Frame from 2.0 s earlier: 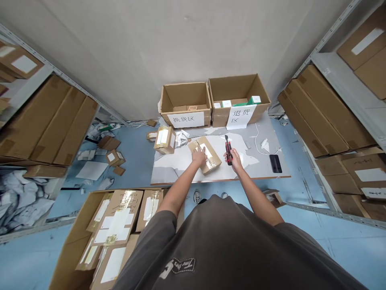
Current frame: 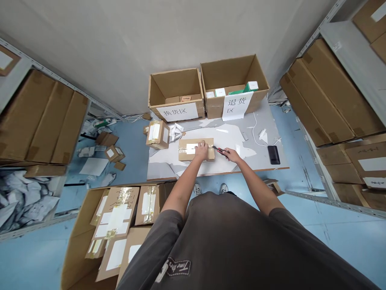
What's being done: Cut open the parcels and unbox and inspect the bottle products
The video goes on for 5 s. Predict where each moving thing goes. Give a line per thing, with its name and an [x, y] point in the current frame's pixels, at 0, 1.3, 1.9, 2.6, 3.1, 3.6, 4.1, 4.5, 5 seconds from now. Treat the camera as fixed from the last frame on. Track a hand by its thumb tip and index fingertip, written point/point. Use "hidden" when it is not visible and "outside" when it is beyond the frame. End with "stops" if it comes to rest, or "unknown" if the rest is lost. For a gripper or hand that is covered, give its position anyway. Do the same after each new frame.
left hand: [209, 161]/[208, 145] [209, 162]/[208, 145] [208, 162]/[208, 146] [205, 149]/[208, 140] stops
right hand: [222, 151]/[223, 154] [221, 152]/[224, 153] [221, 157]/[223, 158] [233, 149]/[230, 151] [221, 157]/[222, 154] [222, 153]/[221, 149] stops

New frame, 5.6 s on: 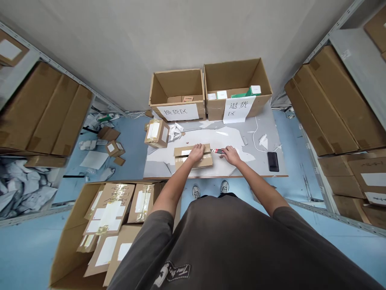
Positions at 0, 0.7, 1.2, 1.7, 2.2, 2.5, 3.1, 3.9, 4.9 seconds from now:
flat taped cardboard parcel: [193, 156] [193, 157] [192, 157] [194, 157] [194, 157] [194, 156] [194, 159] [198, 155] [202, 156]
red and black utility knife: [220, 151] [227, 149] [225, 148] [239, 156] [244, 161] [245, 155] [247, 159] stops
left hand: [201, 153]/[204, 148] [203, 156]/[203, 150] [203, 156]/[203, 150] [203, 156]/[204, 151] [203, 157]/[203, 151] [199, 157]/[200, 150] [186, 158]/[188, 149] [194, 159]/[188, 154] [194, 163]/[192, 154]
right hand: [220, 154]/[219, 150] [228, 152]/[226, 149] [227, 143]/[226, 145] [239, 149]/[240, 154] [245, 160]/[246, 160] [245, 155]/[246, 154] [206, 156]/[205, 149] [194, 166]/[196, 157] [209, 167]/[214, 161]

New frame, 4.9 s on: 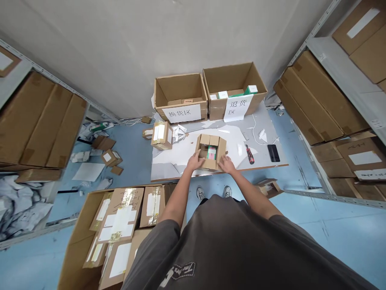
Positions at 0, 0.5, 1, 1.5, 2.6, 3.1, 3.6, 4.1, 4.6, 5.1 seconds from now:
flat taped cardboard parcel: [209, 152] [208, 153] [205, 157] [207, 155] [207, 156] [207, 156] [207, 156] [207, 154] [207, 153] [190, 153]
left hand: [204, 159]/[200, 151] [204, 156]/[201, 158] [200, 175]/[200, 157] [202, 175]/[202, 155] [202, 175]/[202, 156] [202, 175]/[202, 156] [202, 175]/[202, 159] [202, 172]/[201, 167] [202, 171]/[199, 158] [190, 173]/[184, 161]

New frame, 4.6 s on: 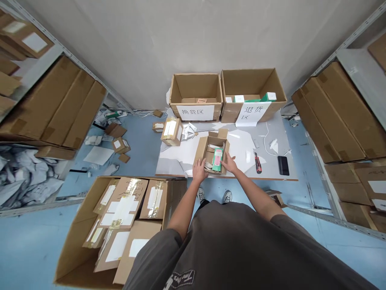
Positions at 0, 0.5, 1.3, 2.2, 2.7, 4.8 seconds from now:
flat taped cardboard parcel: [214, 155] [197, 153] [189, 155] stops
green and pink bottle product box: [217, 159] [217, 159] [196, 155] [195, 151] [191, 147] [230, 153]
left hand: [207, 173]/[205, 159] [195, 173]/[190, 160] [200, 159]/[191, 152] [199, 155]/[187, 145] [198, 149]/[183, 138] [220, 160]/[226, 149]
right hand: [221, 161]/[225, 151] [206, 158]/[209, 146] [201, 158]/[204, 148] [202, 159]/[205, 148] [200, 156]/[203, 146] [236, 143]/[234, 141]

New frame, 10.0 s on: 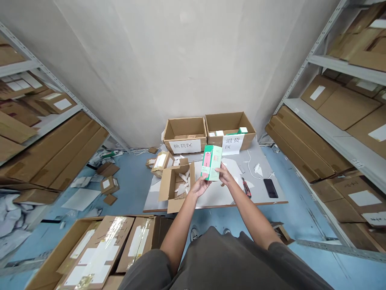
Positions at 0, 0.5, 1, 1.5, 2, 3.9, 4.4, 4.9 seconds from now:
green and pink bottle product box: [211, 163] [212, 162] [212, 165] [214, 165] [214, 168] [208, 180] stops
left hand: [207, 176]/[207, 172] [212, 177]/[205, 169] [207, 177]/[209, 173] [213, 180]/[209, 171] [212, 183]/[210, 173] unknown
right hand: [215, 169]/[213, 159] [212, 169]/[217, 156] [213, 169]/[213, 159] [213, 170]/[215, 161] [211, 177]/[215, 163] [207, 186]/[208, 176] stops

